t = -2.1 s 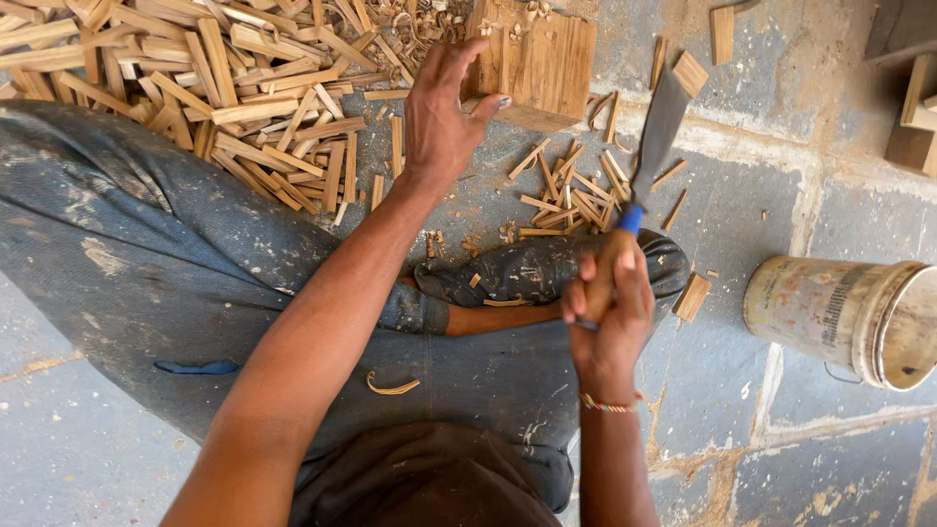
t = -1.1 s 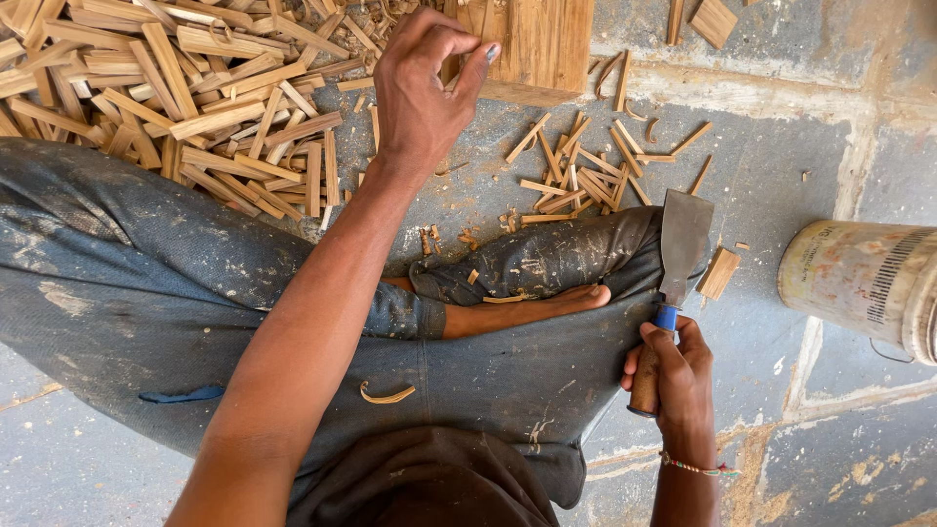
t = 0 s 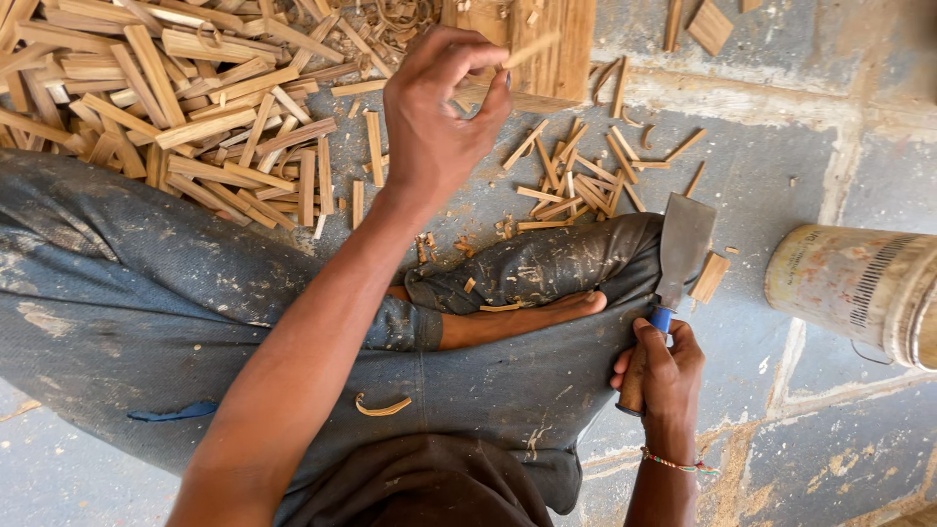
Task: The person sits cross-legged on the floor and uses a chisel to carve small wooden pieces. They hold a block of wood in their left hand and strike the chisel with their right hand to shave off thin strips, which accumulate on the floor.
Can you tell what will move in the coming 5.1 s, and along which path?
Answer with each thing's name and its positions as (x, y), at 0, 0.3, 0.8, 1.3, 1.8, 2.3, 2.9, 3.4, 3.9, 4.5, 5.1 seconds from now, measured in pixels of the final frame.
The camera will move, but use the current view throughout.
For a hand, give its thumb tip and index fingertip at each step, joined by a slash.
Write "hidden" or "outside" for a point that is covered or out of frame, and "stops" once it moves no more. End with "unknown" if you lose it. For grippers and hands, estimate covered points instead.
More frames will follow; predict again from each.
thin wooden strip: (527, 53) (543, 104) (572, 126) (571, 154) stops
thin wooden strip: hidden hidden hidden hidden hidden hidden hidden outside (425, 50) (459, 67) (445, 36)
left hand: (502, 74)/(502, 60) (509, 88)/(514, 56) (522, 134)/(529, 125) (520, 192)/(529, 176) (521, 171)/(529, 155) outside outside/(278, 7) (387, 28)/(375, 21) (424, 43)/(435, 42) (443, 89)/(458, 62) (419, 19)/(412, 28)
right hand: (640, 319)/(643, 327) (636, 321)/(637, 329) (638, 317)/(640, 327) (640, 314)/(640, 323) (637, 322)/(637, 325) (627, 315)/(632, 326) (631, 300)/(635, 313) (635, 297)/(635, 312) (644, 295)/(641, 309) stops

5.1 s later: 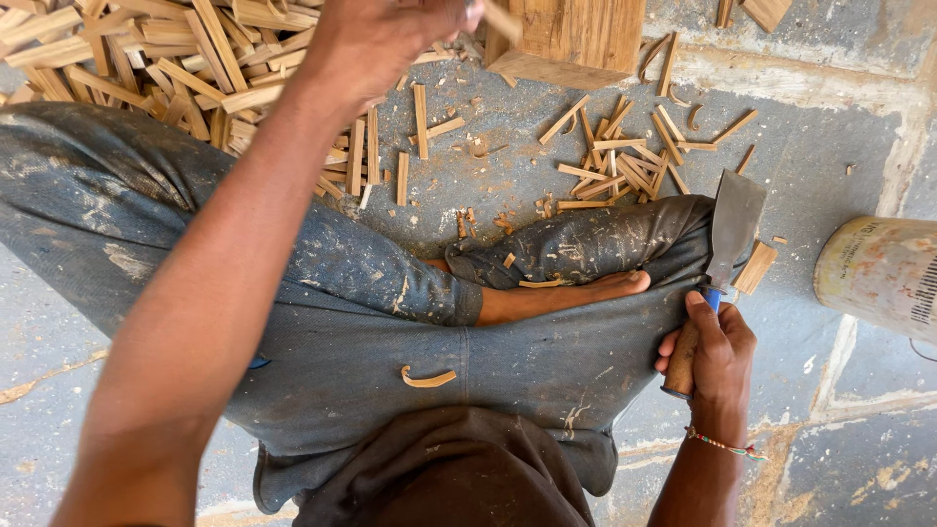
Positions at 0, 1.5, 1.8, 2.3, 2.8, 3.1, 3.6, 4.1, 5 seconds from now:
wide chisel with wooden handle and blue collar: (713, 290) (712, 292) (708, 289) (711, 292) (711, 292) (712, 292) (714, 294) (709, 295) (711, 262)
thin wooden strip: (498, 19) hidden hidden (518, 15) (492, 10) (521, 8) (521, 11) (528, 7) (536, 3)
right hand: (694, 294)/(688, 311) (692, 297)/(684, 314) (691, 295)/(683, 314) (693, 296)/(684, 315) (693, 296)/(684, 312) (695, 297)/(686, 312) (695, 297)/(685, 312) (690, 299)/(682, 316) (667, 325)/(685, 284)

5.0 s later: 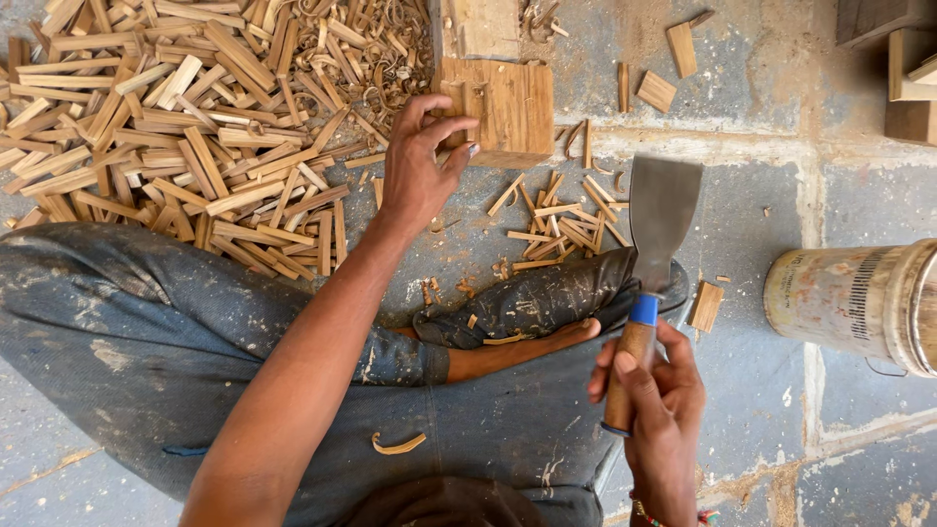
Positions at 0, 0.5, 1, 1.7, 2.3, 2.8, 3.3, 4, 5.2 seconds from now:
wide chisel with wooden handle and blue collar: (647, 297) (556, 274) (509, 251) (497, 247) (490, 243) (492, 243) (521, 190) (485, 237) (482, 212)
thin wooden strip: (468, 111) (462, 80) stops
left hand: (469, 154)/(472, 128) (480, 147)/(438, 96) (479, 148)/(439, 96) (480, 153)/(443, 98) (482, 154)/(445, 95) (480, 154)/(448, 90) (471, 149)/(438, 101) (468, 156)/(423, 96) (451, 150)/(416, 98)
right hand: (624, 357)/(633, 319) (550, 330)/(558, 288) (528, 298)/(520, 266) (517, 290)/(510, 254) (504, 281)/(506, 253) (508, 281)/(507, 253) (535, 232)/(529, 202) (503, 271)/(494, 243) (501, 245)/(494, 217)

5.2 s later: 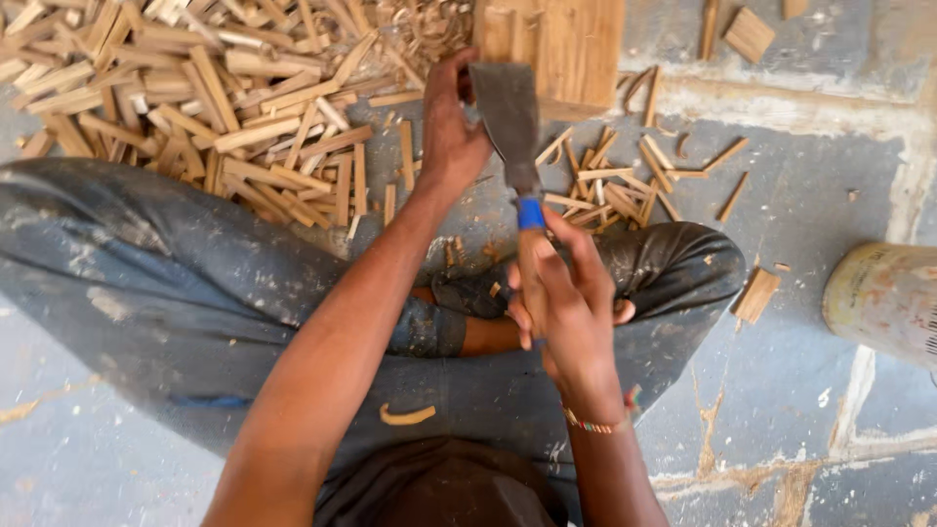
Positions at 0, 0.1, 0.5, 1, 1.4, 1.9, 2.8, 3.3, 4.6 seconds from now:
wide chisel with wooden handle and blue collar: (527, 202) (529, 236) (522, 205) (519, 188) (519, 182) (519, 231) (520, 152) (517, 138) (509, 143)
right hand: (542, 243)/(540, 207) (544, 280)/(543, 240) (541, 252)/(535, 217) (535, 227)/(529, 199) (535, 219)/(531, 191) (539, 268)/(532, 235) (542, 197)/(531, 169) (537, 181)/(525, 157) (527, 181)/(520, 155)

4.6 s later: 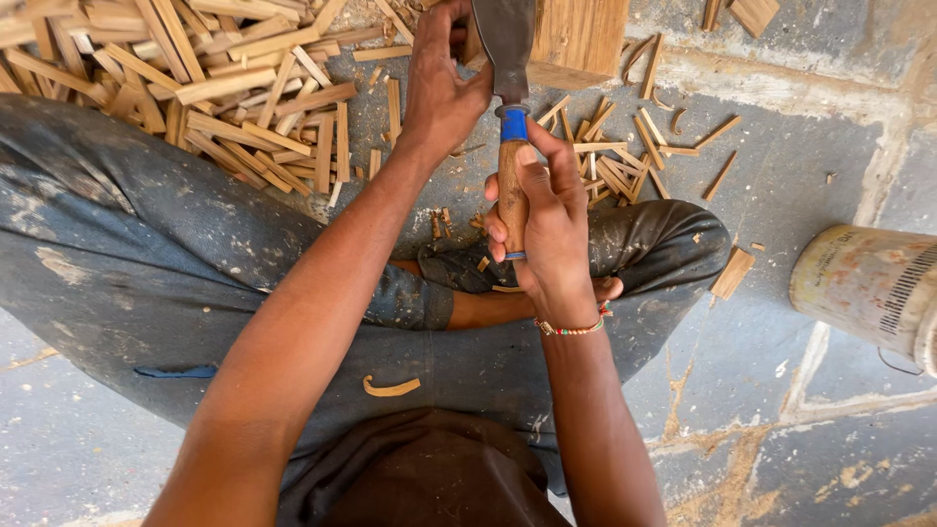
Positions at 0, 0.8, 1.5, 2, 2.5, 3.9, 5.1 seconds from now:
wide chisel with wooden handle and blue collar: (512, 110) (518, 148) (520, 114) (520, 123) (524, 201) (524, 138) (519, 204)
left hand: (501, 61)/(475, 8) (504, 67)/(471, 7) (501, 61)/(473, 7) (500, 64)/(469, 9) (501, 75)/(467, 6) (515, 116)/(501, 141) (504, 244)/(525, 182)
right hand: (529, 153)/(521, 124) (535, 182)/(526, 151) (537, 155)/(528, 128) (539, 165)/(527, 137) (540, 248)/(537, 206) (537, 175)/(527, 153) (541, 256)/(528, 214)

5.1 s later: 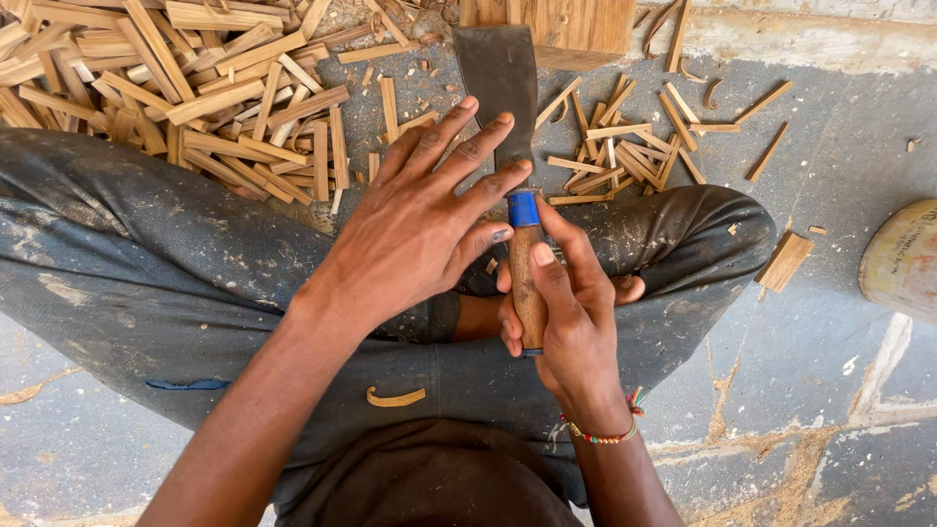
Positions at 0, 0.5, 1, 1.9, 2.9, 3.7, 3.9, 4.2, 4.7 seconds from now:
wide chisel with wooden handle and blue collar: (521, 193) (521, 181) (512, 152) (515, 125) (735, 293) (739, 289) (737, 288) stops
thin wooden strip: (515, 10) (515, 10) hidden hidden hidden (510, 14) (519, 19) (523, 20) (542, 29)
left hand: (507, 239)/(526, 169) (518, 241)/(526, 146) (508, 193)/(517, 106) (529, 171)/(512, 75) (501, 5)/outside (512, 6)/(504, 2) (513, 1)/(513, 4) (507, 4)/(513, 8) (528, 3)/(530, 10)
right hand: (546, 250)/(534, 203) (540, 225)/(525, 192) (538, 198)/(520, 161) (532, 177)/(519, 146) (732, 341)/(730, 305) (737, 334)/(731, 294) (736, 332)/(730, 293) stops

